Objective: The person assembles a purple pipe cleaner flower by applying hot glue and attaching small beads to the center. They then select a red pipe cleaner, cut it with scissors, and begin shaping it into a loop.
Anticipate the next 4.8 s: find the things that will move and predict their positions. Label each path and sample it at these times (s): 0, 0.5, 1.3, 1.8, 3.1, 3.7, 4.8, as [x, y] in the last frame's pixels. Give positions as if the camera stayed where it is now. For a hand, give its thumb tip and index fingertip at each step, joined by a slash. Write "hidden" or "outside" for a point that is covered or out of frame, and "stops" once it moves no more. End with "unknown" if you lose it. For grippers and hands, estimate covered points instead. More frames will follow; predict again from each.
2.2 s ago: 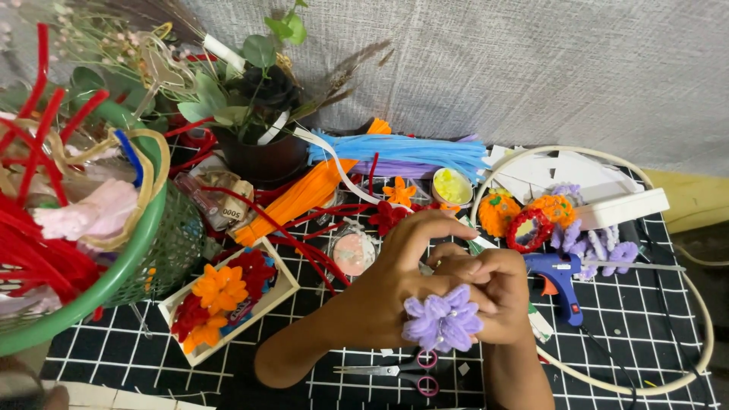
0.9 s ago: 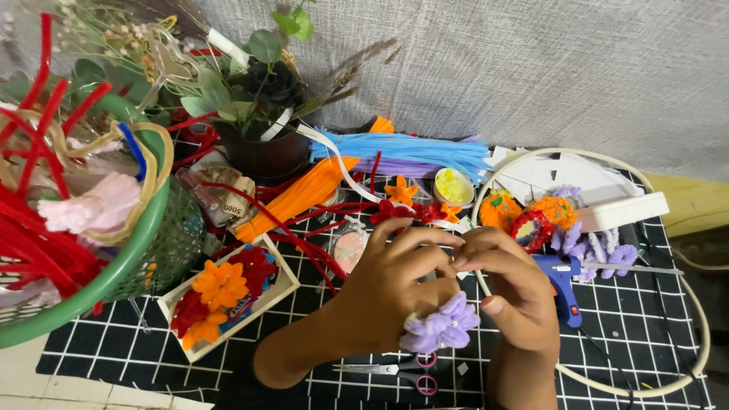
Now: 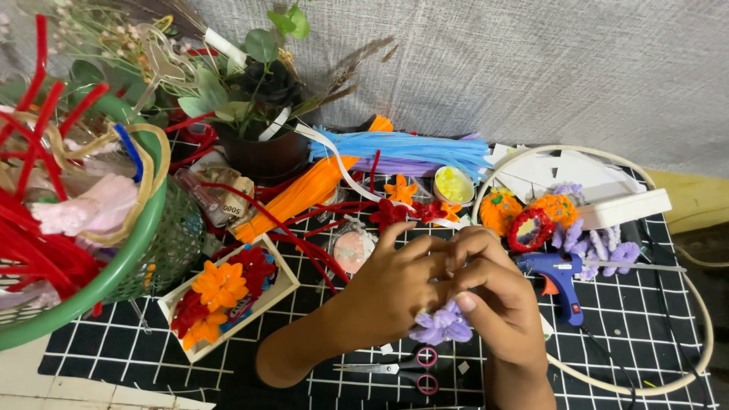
purple pipe cleaner flower: [442, 323] [437, 314] [432, 317] [371, 344] [401, 283] [429, 264] [459, 240]
left hand: [454, 304]/[454, 296] [451, 306]/[450, 288] [447, 298]/[434, 292] [436, 371]/[413, 354] [444, 280]/[452, 269] [438, 266]/[428, 251] [446, 253]/[452, 239]
right hand: [458, 294]/[454, 301] [462, 296]/[448, 289] [499, 297]/[462, 282] [502, 290]/[489, 285] [476, 224]/[480, 232] [409, 297]/[427, 231] [479, 266]/[460, 199]

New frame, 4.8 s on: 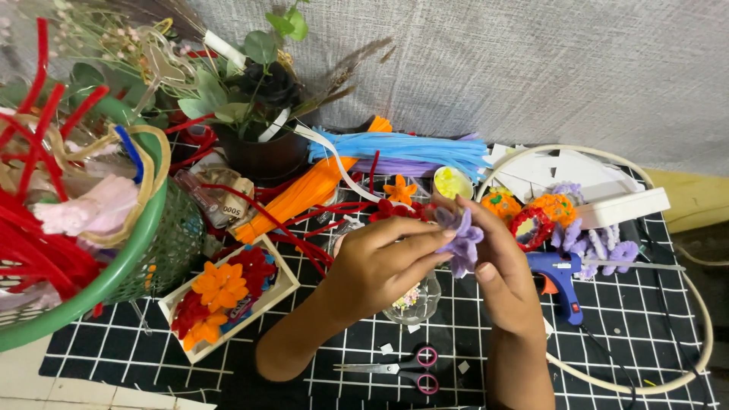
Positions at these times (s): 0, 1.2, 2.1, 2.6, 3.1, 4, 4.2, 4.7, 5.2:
purple pipe cleaner flower: [459, 240] [453, 235] [428, 231] [424, 219] [418, 229] [429, 244] [431, 250] [444, 241] [436, 237]
left hand: [446, 253]/[452, 240] [440, 248]/[446, 229] [414, 247]/[416, 227] [408, 229]/[414, 209] [406, 236]/[404, 221] [416, 233]/[424, 226] [423, 234]/[417, 240] [427, 242]/[440, 214] [418, 232]/[431, 217]
right hand: [480, 266]/[459, 199] [466, 256]/[454, 203] [476, 263]/[457, 214] [490, 249]/[482, 208] [481, 243]/[465, 248] [426, 278]/[452, 211] [413, 280]/[437, 219] [429, 267]/[448, 209] [422, 279]/[456, 201]

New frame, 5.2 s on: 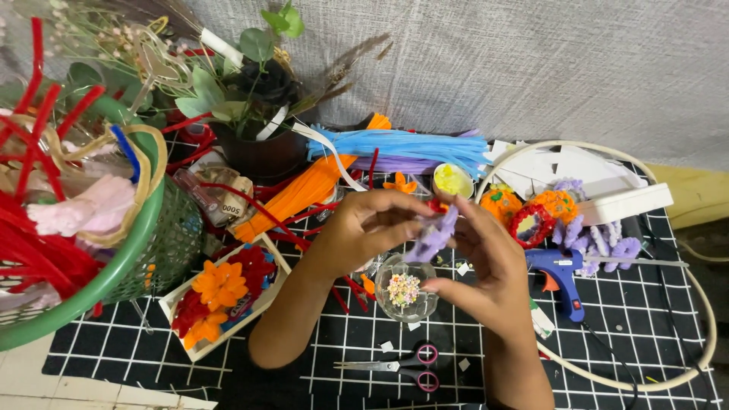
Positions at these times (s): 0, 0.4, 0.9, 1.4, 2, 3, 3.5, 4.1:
purple pipe cleaner flower: [434, 236] [435, 233] [439, 221] [433, 220] [397, 223] [274, 282] stops
left hand: [416, 231]/[430, 216] [418, 220]/[434, 215] [434, 236]/[437, 199] [431, 229]/[433, 205] [387, 223]/[393, 202] [270, 288]/[264, 255] [383, 231]/[376, 202] [387, 156]/[394, 140]
right hand: [420, 278]/[455, 199] [428, 260]/[456, 210] [460, 227]/[465, 211] [447, 230]/[449, 223] [466, 221]/[471, 201] [499, 215]/[501, 190] [493, 214]/[505, 189] [500, 205]/[512, 181]

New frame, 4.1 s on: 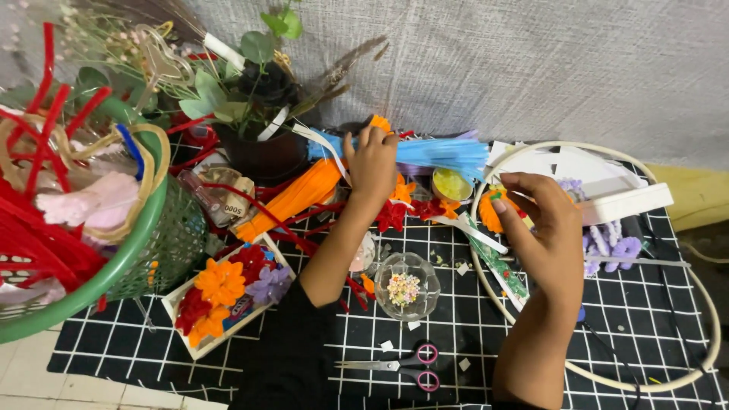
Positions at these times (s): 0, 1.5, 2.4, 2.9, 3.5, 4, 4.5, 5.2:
bundle of blue pipe cleaners: [403, 150] [417, 140] [404, 159] [404, 159] [420, 160] [414, 169] stops
bundle of orange pipe cleaners: [309, 188] [309, 188] [321, 180] [331, 172] [342, 160] [346, 165] [350, 175] [347, 180]
bundle of purple pipe cleaners: [412, 170] [412, 170] [412, 170] [412, 170] [412, 170] [412, 170] [412, 170] [453, 150]
left hand: [385, 156]/[392, 140] [423, 157]/[431, 117] [303, 196]/[310, 184] [323, 182]/[321, 167] [334, 171]/[334, 164] [335, 172]/[335, 170] [341, 184]/[335, 179] [344, 191]/[336, 181]
right hand: [494, 201]/[505, 178] [517, 184]/[526, 168] [505, 189]/[520, 168] [485, 193]/[498, 171] [428, 185]/[438, 156] [429, 144]/[428, 131] [439, 167]/[439, 160] [390, 153]/[390, 144]

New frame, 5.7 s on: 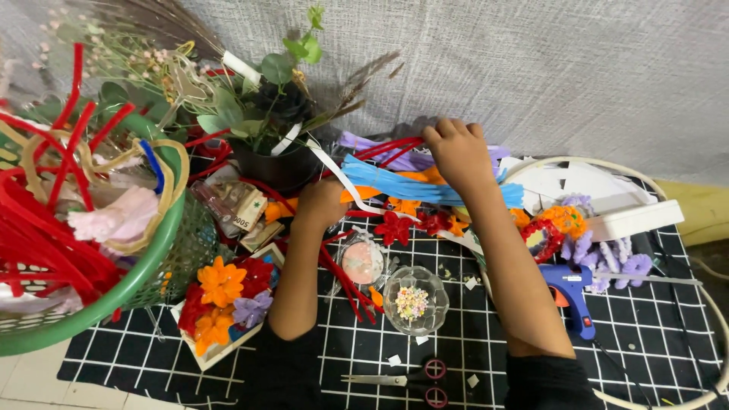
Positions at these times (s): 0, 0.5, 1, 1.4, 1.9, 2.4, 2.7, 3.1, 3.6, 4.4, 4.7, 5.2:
bundle of purple pipe cleaners: [417, 158] [439, 135] [423, 148] [416, 152] stops
red pipe cleaner: [390, 145] [412, 103] [400, 121] [426, 97] [437, 173] [458, 249] [436, 247] [437, 243] [462, 211] [642, 237] [638, 203] [586, 210]
red pipe cleaner: [396, 155] [428, 139] [408, 139] [422, 112] [434, 195] [449, 246] [422, 238] [394, 219] [388, 208] [419, 197] [414, 205] [415, 214]
left hand: [350, 205]/[343, 196] [355, 204]/[344, 186] [355, 206]/[336, 177] [348, 214]/[329, 198] [443, 240]/[441, 171] [432, 234]/[447, 239] [438, 232]/[454, 243] [428, 221]/[433, 232] [397, 200]/[389, 213] [405, 186]/[402, 171] [416, 200]/[418, 193] [452, 316]/[481, 289]
right hand: [432, 140]/[434, 142] [484, 121]/[480, 120] [469, 137]/[463, 134] [500, 139]/[488, 150] [541, 230]/[529, 255] [585, 280]/[589, 309] [517, 308]/[518, 252] [468, 252]/[464, 251] [529, 237]/[526, 258] [624, 242]/[598, 239] [581, 231]/[558, 228] [517, 244]/[500, 242]

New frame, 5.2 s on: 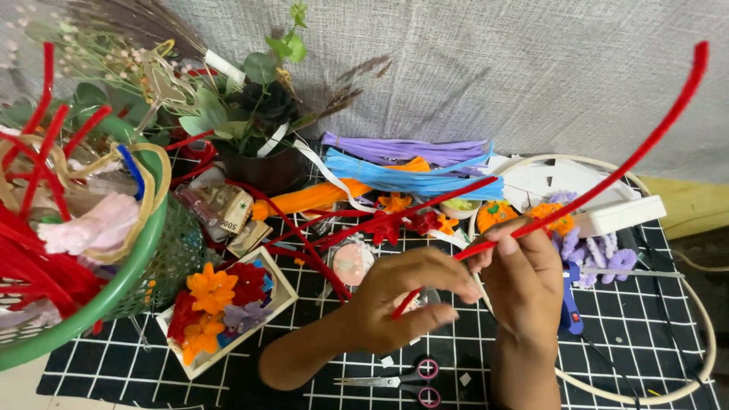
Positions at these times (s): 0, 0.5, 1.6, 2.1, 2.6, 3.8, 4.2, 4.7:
red pipe cleaner: [575, 205] [525, 265] [433, 289] [422, 292] [406, 261] [415, 235] [410, 236] [405, 231]
left hand: [447, 313]/[474, 286] [368, 281]/[366, 220] [423, 283]/[468, 269] [427, 298]/[440, 320] [415, 269]/[439, 296] [348, 198]/[351, 205] [345, 199]/[351, 207] [326, 194]/[332, 199]
right hand: [508, 239]/[492, 238] [636, 260]/[620, 255] [456, 285]/[458, 289] [464, 274]/[473, 294] [462, 270]/[458, 276] [438, 259]/[456, 232] [446, 260]/[452, 246] [460, 259]/[452, 251]

